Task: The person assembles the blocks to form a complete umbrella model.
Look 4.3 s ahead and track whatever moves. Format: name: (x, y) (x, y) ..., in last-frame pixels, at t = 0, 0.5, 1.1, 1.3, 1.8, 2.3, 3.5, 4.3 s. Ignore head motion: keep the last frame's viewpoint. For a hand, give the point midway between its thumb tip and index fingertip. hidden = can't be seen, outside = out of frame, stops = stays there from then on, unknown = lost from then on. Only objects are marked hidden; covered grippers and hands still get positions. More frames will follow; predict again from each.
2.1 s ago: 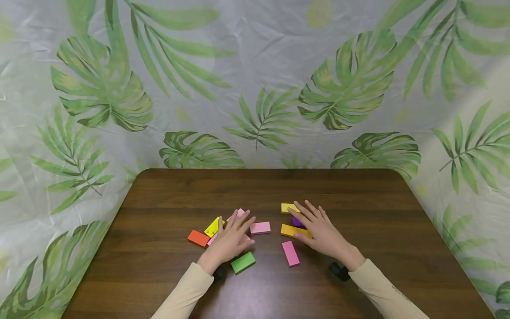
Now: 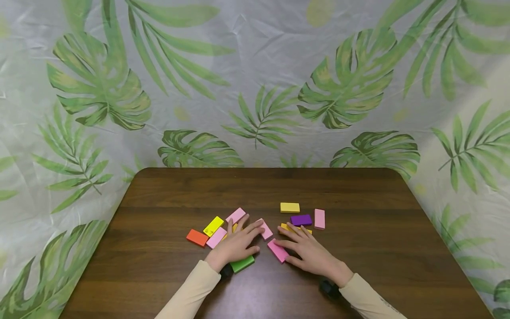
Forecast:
bright pink block: (278, 251) (277, 250) (270, 252) (269, 253) stops
light pink block: (235, 215) (235, 215) (235, 215) (235, 215) (235, 215) (235, 215) (238, 214) (251, 212)
left hand: (265, 237) (264, 240) (262, 241) (262, 241) (262, 241) (260, 240) (243, 225) (259, 222)
right hand: (283, 249) (283, 254) (277, 258) stops

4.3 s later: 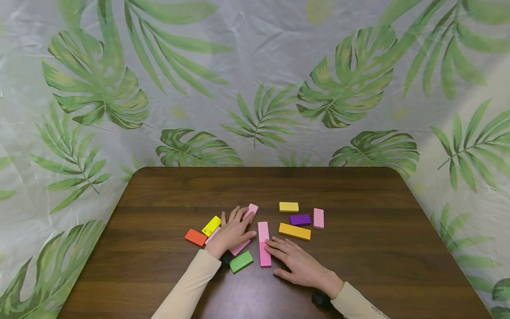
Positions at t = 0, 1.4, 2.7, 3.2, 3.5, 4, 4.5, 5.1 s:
light pink block: (250, 212) (261, 214) (262, 218) stops
pale yellow block: (288, 206) (288, 206) (288, 206) (288, 206) (288, 206) (289, 206) (295, 205) (303, 205)
purple block: (300, 220) (300, 220) (300, 220) (300, 220) (300, 220) (297, 219) (301, 219) (311, 218)
pink block: (319, 218) (319, 218) (319, 218) (319, 218) (319, 218) (319, 216) (323, 214) (331, 215)
left hand: (258, 222) (264, 224) (268, 235) unknown
right hand: (272, 259) (272, 261) (277, 259) (290, 242) (294, 232) (292, 223) (300, 220) (304, 222)

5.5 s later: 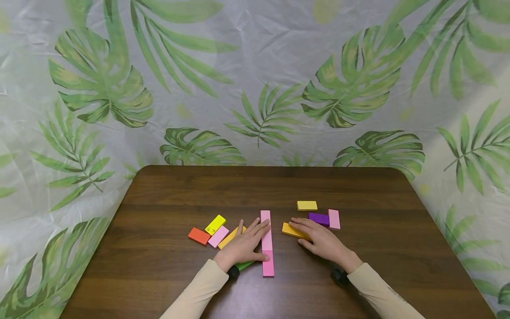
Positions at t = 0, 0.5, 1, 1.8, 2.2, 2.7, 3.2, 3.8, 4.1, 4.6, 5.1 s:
long orange block: (296, 231) (296, 229) (288, 216) (281, 207) stops
long orange block: (230, 237) (230, 237) (230, 237) (230, 237) (230, 237) (230, 237) (230, 237) (237, 234) (236, 235) (245, 223) (251, 210)
right hand: (296, 231) (296, 228) (288, 214) (281, 205) stops

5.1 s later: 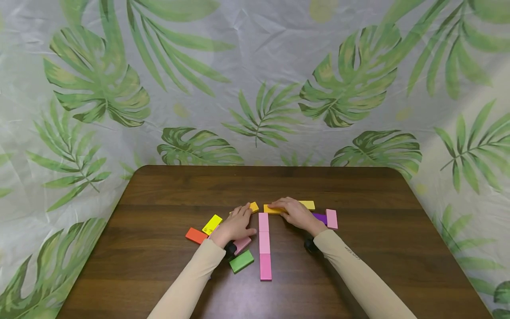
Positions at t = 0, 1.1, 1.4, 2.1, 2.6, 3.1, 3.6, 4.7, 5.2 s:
pale yellow block: (307, 205) (307, 205) (307, 205) (307, 205) (303, 205) (303, 206) (301, 203) (295, 202) (295, 201)
left hand: (258, 219) (261, 215) (261, 217) (271, 220) unknown
right hand: (277, 208) (276, 208) (276, 208) (277, 206) (298, 203) (303, 205) (302, 201) (298, 201) (297, 200)

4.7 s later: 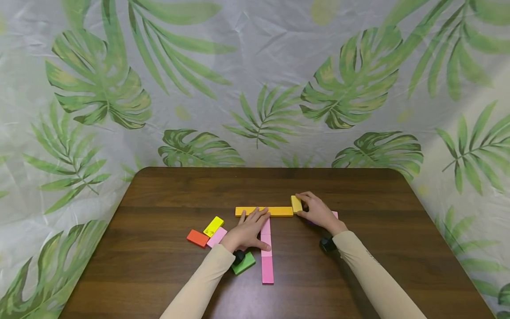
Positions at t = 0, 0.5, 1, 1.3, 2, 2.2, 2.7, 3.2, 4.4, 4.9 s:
purple block: (317, 220) (317, 220) (317, 220) (317, 220) (316, 215) (314, 207) (306, 195) (300, 188) (290, 184) (289, 186)
right hand: (299, 203) (299, 202) (301, 201) (309, 206) (315, 212) (313, 204) (305, 193) (299, 186) (291, 182) (290, 184)

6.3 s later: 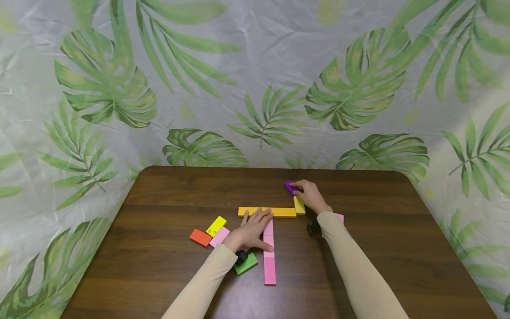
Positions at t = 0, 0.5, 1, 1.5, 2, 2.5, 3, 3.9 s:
pink block: (340, 219) (340, 219) (340, 219) (340, 219) (337, 220) (326, 215) (326, 216) (307, 193)
right hand: (295, 187) (295, 187) (308, 186) (327, 204) (331, 214) (324, 210) (326, 214) (308, 191)

